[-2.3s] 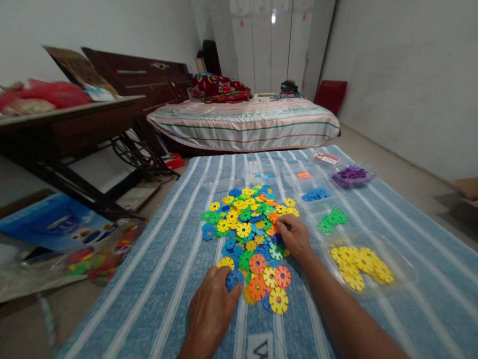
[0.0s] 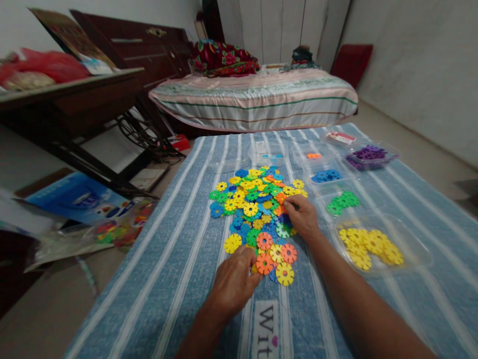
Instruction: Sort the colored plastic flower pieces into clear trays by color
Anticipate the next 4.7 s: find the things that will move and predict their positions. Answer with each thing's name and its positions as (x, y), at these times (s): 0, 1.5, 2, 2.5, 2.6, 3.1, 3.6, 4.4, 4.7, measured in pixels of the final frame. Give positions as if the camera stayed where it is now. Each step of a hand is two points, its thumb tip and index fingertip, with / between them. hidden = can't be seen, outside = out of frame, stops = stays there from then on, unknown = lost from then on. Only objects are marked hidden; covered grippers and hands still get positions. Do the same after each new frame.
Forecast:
orange plastic flower piece: (264, 263) (264, 263) (264, 263) (264, 263) (271, 266) (269, 268) (272, 273) (298, 161) hidden
left hand: (254, 274)/(253, 272) (310, 230)/(311, 226) (262, 261)/(261, 263) (261, 266)/(262, 263) (261, 267)/(262, 264) (261, 272)/(263, 266) (264, 274)/(261, 279) (292, 166)/(286, 166) (307, 151)/(300, 151)

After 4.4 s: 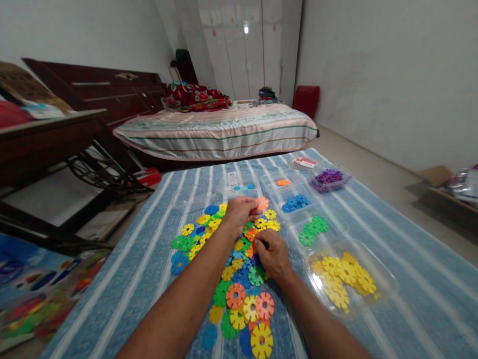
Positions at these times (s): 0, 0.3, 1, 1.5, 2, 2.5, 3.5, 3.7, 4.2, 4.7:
orange plastic flower piece: (236, 295) (236, 295) (236, 295) (235, 299) (248, 234) hidden hidden hidden hidden hidden
orange plastic flower piece: (264, 305) (264, 305) (264, 305) (264, 305) (264, 305) (264, 305) (266, 304) (255, 281) (249, 225) hidden
left hand: (263, 203)/(257, 203) (274, 187)/(268, 187) (237, 279)/(237, 289) (233, 306)/(234, 299) (253, 227)/(244, 231) (264, 231)/(262, 234) (267, 302)/(261, 306) (259, 277)/(252, 282) (255, 217)/(248, 220) (261, 213)/(261, 214)

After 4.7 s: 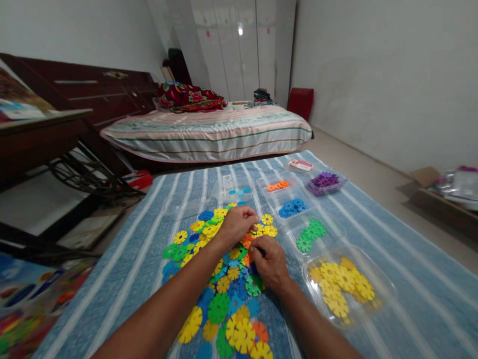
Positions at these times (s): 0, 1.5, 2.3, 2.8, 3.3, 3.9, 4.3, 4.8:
orange plastic flower piece: (259, 332) (266, 358) outside outside (260, 326) (244, 295) (247, 290) (271, 185)
yellow plastic flower piece: (244, 336) (244, 336) (244, 336) (247, 346) (249, 355) (249, 346) stops
left hand: (258, 220)/(257, 221) outside/(265, 356) outside/(262, 358) outside (261, 325)/(247, 333) (245, 291)/(240, 292) (248, 287)/(245, 281) (264, 188)/(261, 186)

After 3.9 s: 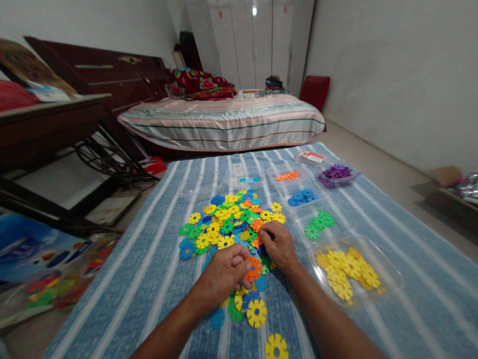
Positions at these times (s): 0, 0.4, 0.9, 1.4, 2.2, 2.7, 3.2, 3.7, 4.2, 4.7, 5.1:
orange plastic flower piece: (253, 268) (256, 265) (282, 172) hidden hidden hidden hidden hidden hidden hidden hidden
yellow plastic flower piece: (257, 313) (257, 313) (257, 313) (257, 313) (257, 313) (257, 313) (240, 276) (241, 262) (244, 255) (246, 250) hidden
left hand: (255, 265)/(249, 266) (257, 262)/(254, 258) (275, 175)/(272, 172) (256, 228)/(257, 234) (255, 274)/(258, 261) (226, 288)/(221, 269) (241, 282)/(231, 259) (243, 267)/(235, 249) (248, 259)/(240, 244) (250, 254)/(242, 239) (251, 253)/(243, 238)

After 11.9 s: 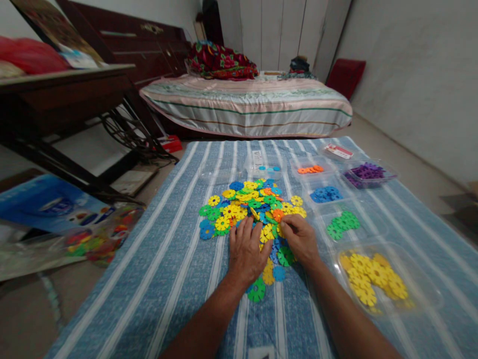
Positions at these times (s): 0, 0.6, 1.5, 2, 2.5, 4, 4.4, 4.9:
left hand: (268, 239)/(262, 225) (268, 239)/(262, 224) (263, 238)/(259, 228) (262, 236)/(257, 226) (254, 234)/(254, 227) (313, 254)/(317, 257) (252, 230)/(246, 220) (253, 225)/(252, 229)

